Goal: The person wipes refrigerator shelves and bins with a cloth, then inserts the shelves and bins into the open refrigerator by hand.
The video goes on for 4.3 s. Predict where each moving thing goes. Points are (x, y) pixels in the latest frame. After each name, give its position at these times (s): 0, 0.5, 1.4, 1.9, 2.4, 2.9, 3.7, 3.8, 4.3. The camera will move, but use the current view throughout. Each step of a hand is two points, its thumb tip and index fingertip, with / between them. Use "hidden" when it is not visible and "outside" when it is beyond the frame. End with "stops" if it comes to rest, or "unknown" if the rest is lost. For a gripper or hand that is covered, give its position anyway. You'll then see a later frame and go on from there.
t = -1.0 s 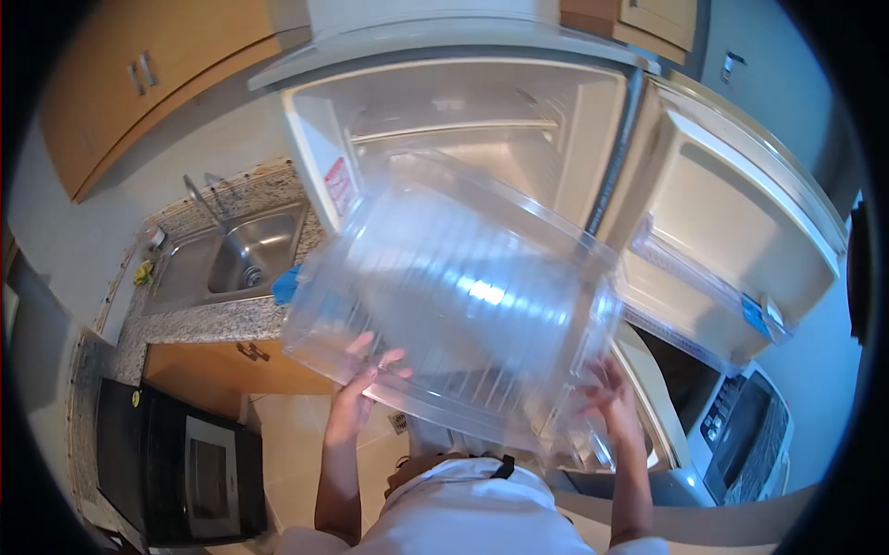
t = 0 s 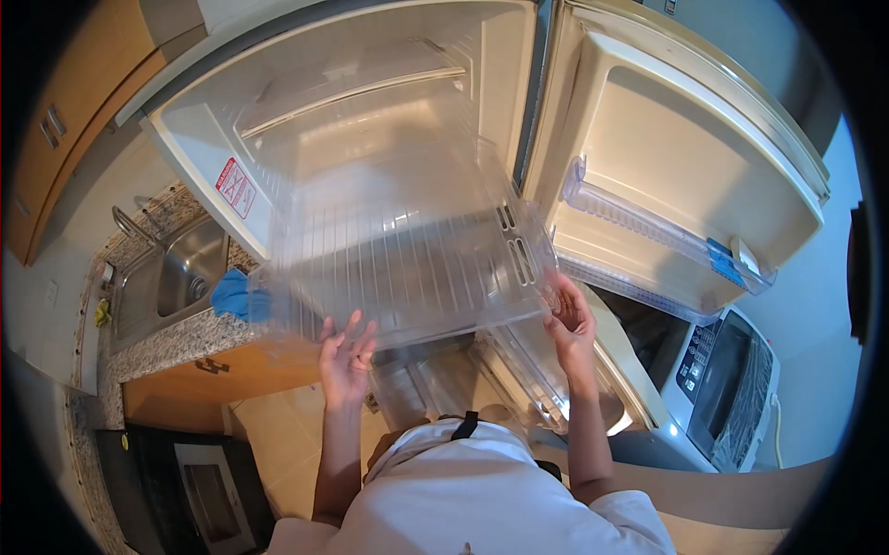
clear plastic ribbed shelf tray: (403, 250) (386, 234) (360, 240) (348, 233) (338, 215) (340, 214) (379, 332) (390, 354) (330, 455)
left hand: (341, 336)/(333, 316) (336, 309)/(328, 297) (331, 300)/(319, 289) (308, 293)/(301, 280) (293, 279)/(298, 268) (290, 268)/(300, 261) (321, 428)/(319, 400) (316, 454)/(319, 429) (301, 511)/(309, 506)
right hand: (547, 314)/(559, 275) (492, 285)/(496, 265) (477, 271)/(476, 261) (466, 274)/(476, 254) (481, 248)/(477, 239) (488, 223)/(475, 225) (481, 433)/(478, 388) (488, 473)/(474, 443) outside/(320, 552)

